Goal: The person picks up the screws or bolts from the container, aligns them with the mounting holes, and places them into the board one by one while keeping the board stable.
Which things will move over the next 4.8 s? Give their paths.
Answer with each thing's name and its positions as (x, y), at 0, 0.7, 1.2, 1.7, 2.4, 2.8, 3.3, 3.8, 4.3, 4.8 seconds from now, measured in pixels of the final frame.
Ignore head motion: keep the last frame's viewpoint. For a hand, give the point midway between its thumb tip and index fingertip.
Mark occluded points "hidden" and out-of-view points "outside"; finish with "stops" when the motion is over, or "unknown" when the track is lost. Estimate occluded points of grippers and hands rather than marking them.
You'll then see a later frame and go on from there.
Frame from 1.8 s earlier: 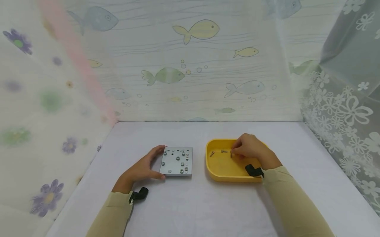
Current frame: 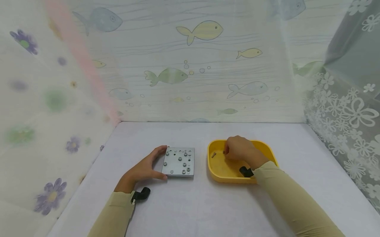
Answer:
small silver screw: hidden hidden hidden (215, 146) (203, 142) (196, 146) (191, 152) (190, 153) (190, 153) (190, 156)
right hand: (224, 156) (222, 153) (218, 149) (214, 143) (202, 140) (195, 143) (189, 147) (189, 148) (189, 150) (189, 153)

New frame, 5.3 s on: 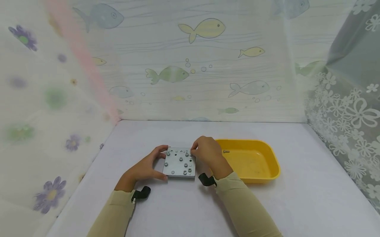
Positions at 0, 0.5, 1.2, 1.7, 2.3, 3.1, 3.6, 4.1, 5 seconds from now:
right hand: (190, 153) (190, 152) (192, 146) (201, 139) (213, 140) (223, 151) (223, 155) (226, 154) (221, 155)

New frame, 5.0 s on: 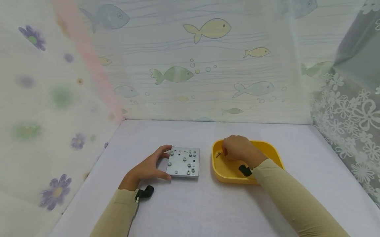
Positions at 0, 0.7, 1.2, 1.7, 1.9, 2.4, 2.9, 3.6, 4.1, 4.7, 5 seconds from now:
small silver screw: hidden (219, 152) (216, 151) (203, 155) (199, 157) (194, 160) hidden hidden hidden hidden (194, 160)
right hand: (225, 156) (219, 150) (215, 149) (203, 152) (198, 155) (193, 158) (193, 160) (193, 160) (193, 160) (193, 160) (195, 157)

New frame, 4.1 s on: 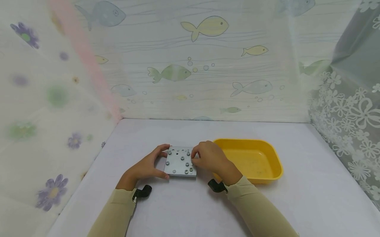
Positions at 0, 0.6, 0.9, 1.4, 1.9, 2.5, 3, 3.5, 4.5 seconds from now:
right hand: (191, 159) (191, 159) (193, 156) (201, 145) (215, 146) (217, 153) (218, 154) (218, 155) (217, 145)

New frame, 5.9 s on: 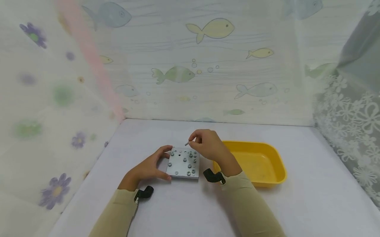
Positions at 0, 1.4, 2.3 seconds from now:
small silver screw: (187, 144) (180, 154) hidden
right hand: (188, 143) (180, 152) (178, 154)

